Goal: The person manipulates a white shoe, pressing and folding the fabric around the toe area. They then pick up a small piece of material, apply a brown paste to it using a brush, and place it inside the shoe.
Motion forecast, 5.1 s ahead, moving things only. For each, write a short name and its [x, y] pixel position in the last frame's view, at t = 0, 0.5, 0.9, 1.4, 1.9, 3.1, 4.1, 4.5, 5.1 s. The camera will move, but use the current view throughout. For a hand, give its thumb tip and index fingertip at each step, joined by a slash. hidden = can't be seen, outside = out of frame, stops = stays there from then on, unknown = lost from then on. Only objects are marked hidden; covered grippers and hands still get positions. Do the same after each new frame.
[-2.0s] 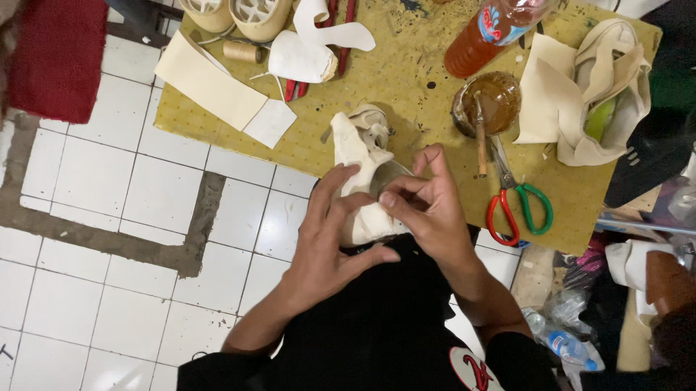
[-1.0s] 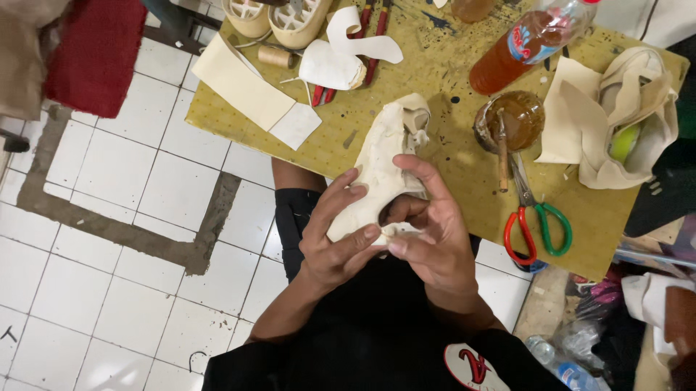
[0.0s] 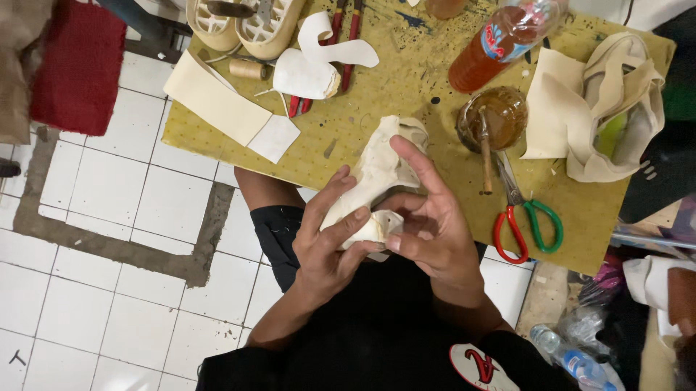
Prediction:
white shoe with green insole: [378, 182] [366, 200] [364, 204] [371, 200] [375, 201] [378, 193] [397, 195] [394, 196] [379, 194]
left hand: [373, 245]/[363, 211] [343, 219]/[341, 185] [373, 223]/[337, 186] [376, 219]/[346, 189] [384, 225]/[353, 196] [373, 214]/[349, 188] [396, 217]/[379, 190] [394, 219]/[371, 194] [382, 219]/[344, 185]
right hand: [387, 239]/[398, 143] [360, 244]/[402, 148] [385, 216]/[449, 170] [402, 203]/[450, 178] [404, 209]/[417, 203] [412, 222]/[453, 153] [432, 221]/[450, 227] [429, 220]/[439, 221] [417, 228]/[433, 227]

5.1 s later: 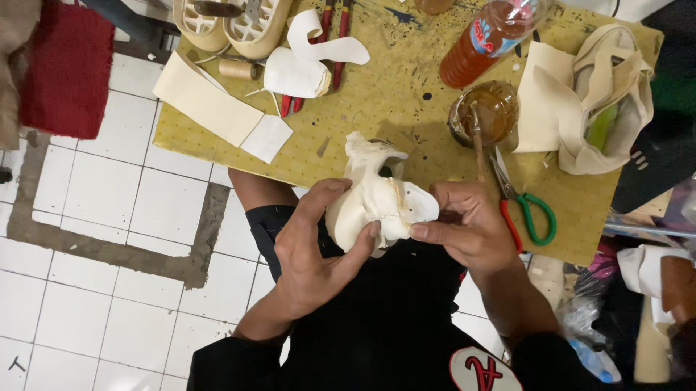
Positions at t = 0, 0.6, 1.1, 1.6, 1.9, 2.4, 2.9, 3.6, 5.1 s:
white shoe with green insole: [372, 198] [367, 194] [369, 199] [368, 198] [368, 200] [380, 203] [381, 204] [367, 203] [357, 202]
left hand: [376, 223]/[337, 190] [365, 215]/[320, 184] [368, 218]/[322, 183] [364, 215]/[315, 172] [363, 214]/[315, 173] [377, 224]/[324, 183] [379, 227]/[325, 188] [379, 227]/[336, 178] [360, 205]/[323, 164]
right hand: [411, 231]/[427, 228] [399, 222]/[424, 224] [402, 225]/[432, 227] [391, 220]/[402, 214] [394, 218]/[398, 202] [410, 237]/[404, 208] [405, 246]/[404, 221] [387, 236]/[387, 216] [371, 236]/[376, 222]

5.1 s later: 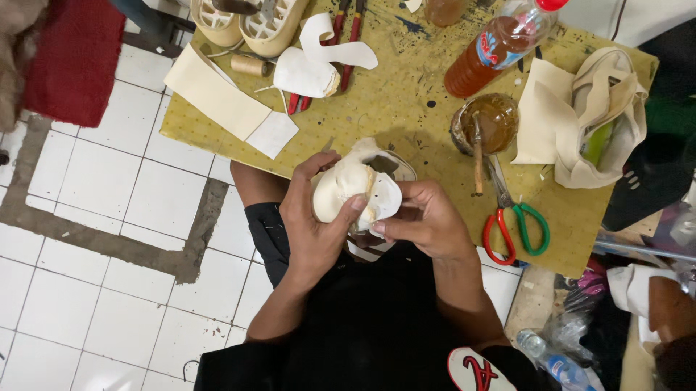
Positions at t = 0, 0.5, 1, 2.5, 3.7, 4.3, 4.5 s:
white shoe with green insole: [359, 192] [362, 191] [369, 192] [364, 191] [372, 168] [381, 164] [381, 164]
left hand: [363, 194]/[328, 153] [369, 199]/[332, 156] [381, 211]/[345, 167] [352, 187]/[333, 151] [382, 201]/[361, 173] [386, 202]/[378, 181] [387, 206]/[380, 179]
right hand: [370, 228]/[376, 214] [376, 227]/[380, 219] [380, 232]/[384, 216] [373, 230]/[375, 213] [391, 193]/[390, 181] [392, 194]/[394, 175] [399, 189]/[400, 172]

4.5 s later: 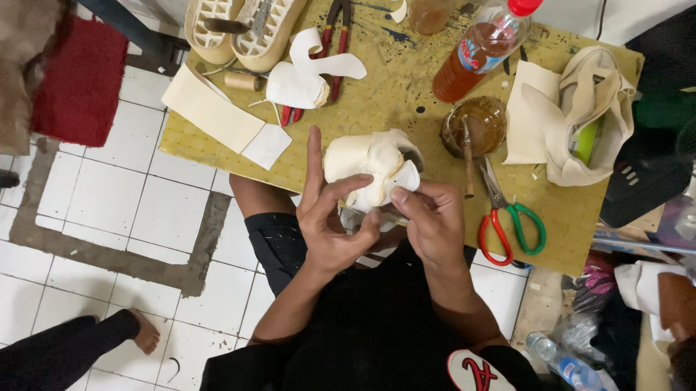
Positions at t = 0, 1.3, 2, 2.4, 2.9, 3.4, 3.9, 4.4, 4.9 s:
white shoe with green insole: [371, 169] [383, 209] [373, 198] [369, 198] [369, 198] [366, 208] [361, 210] [359, 206] [367, 199]
left hand: [377, 209]/[368, 184] [396, 262]/[361, 193] [387, 266]/[369, 214] [367, 234]/[363, 205] [368, 235]/[363, 210] [361, 254]/[352, 230] [356, 268]/[348, 235] [355, 227]/[302, 182] [335, 213]/[334, 177]
right hand: [390, 193]/[390, 177] [410, 232]/[407, 216] [388, 240]/[390, 228] [389, 244]/[396, 241] [391, 245]/[393, 242] [400, 215]/[400, 236] [379, 243]/[381, 241] [351, 280]/[370, 243] [381, 240]/[391, 208]

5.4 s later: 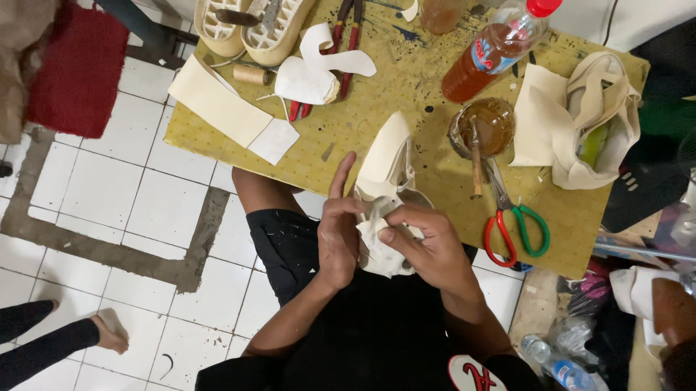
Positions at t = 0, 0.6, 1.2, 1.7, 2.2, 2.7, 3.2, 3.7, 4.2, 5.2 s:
white shoe with green insole: [385, 195] [382, 198] [412, 166] [396, 165] [415, 122] [414, 134] stops
left hand: [331, 235]/[365, 214] [340, 193]/[368, 208] [372, 220]/[361, 203] [260, 215]/[253, 198] [285, 223]/[285, 199] [373, 261]/[362, 259] [410, 265]/[409, 259] [419, 258]/[418, 254] [405, 266]/[404, 257] [399, 261]/[397, 259]
right hand: [375, 229]/[383, 238] [381, 214]/[384, 224] [401, 174]/[404, 173] [403, 188]/[418, 148] [411, 199]/[404, 181] [389, 259]/[384, 255] [416, 242]/[411, 237] [436, 240]/[429, 231] [412, 240]/[403, 231] [392, 208]/[393, 197]

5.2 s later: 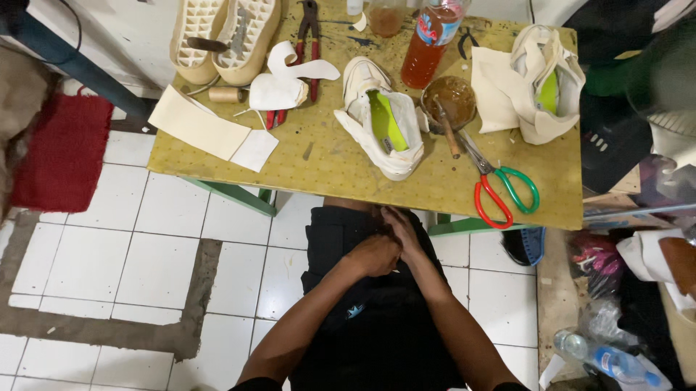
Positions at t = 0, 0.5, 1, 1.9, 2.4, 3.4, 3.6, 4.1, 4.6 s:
white shoe with green insole: [380, 118] [380, 118] [380, 118] [380, 110] [362, 98] [350, 93] stops
wooden-handled glue brush: [447, 128] [447, 128] [447, 128] [447, 128] [455, 126] [501, 204] [475, 206] [417, 220] [417, 224]
round bowl of brown paste: [448, 103] [448, 103] [448, 103] [448, 103] [448, 103] [433, 129] stops
left hand: [397, 261]/[395, 260] [400, 232]/[396, 235] [396, 225]/[392, 231] [417, 195]/[412, 155] [362, 151]/[360, 105] [440, 159]/[431, 100] [449, 190]/[445, 158] [414, 214]/[425, 200] [406, 267]/[416, 254]
right hand: [378, 206]/[378, 200] [385, 200]/[384, 198] [388, 202]/[385, 201] [460, 165]/[470, 124] [458, 129]/[449, 106] [555, 226]/[539, 209] [512, 227]/[505, 211] [416, 226]/[409, 224] [419, 218]/[406, 220]

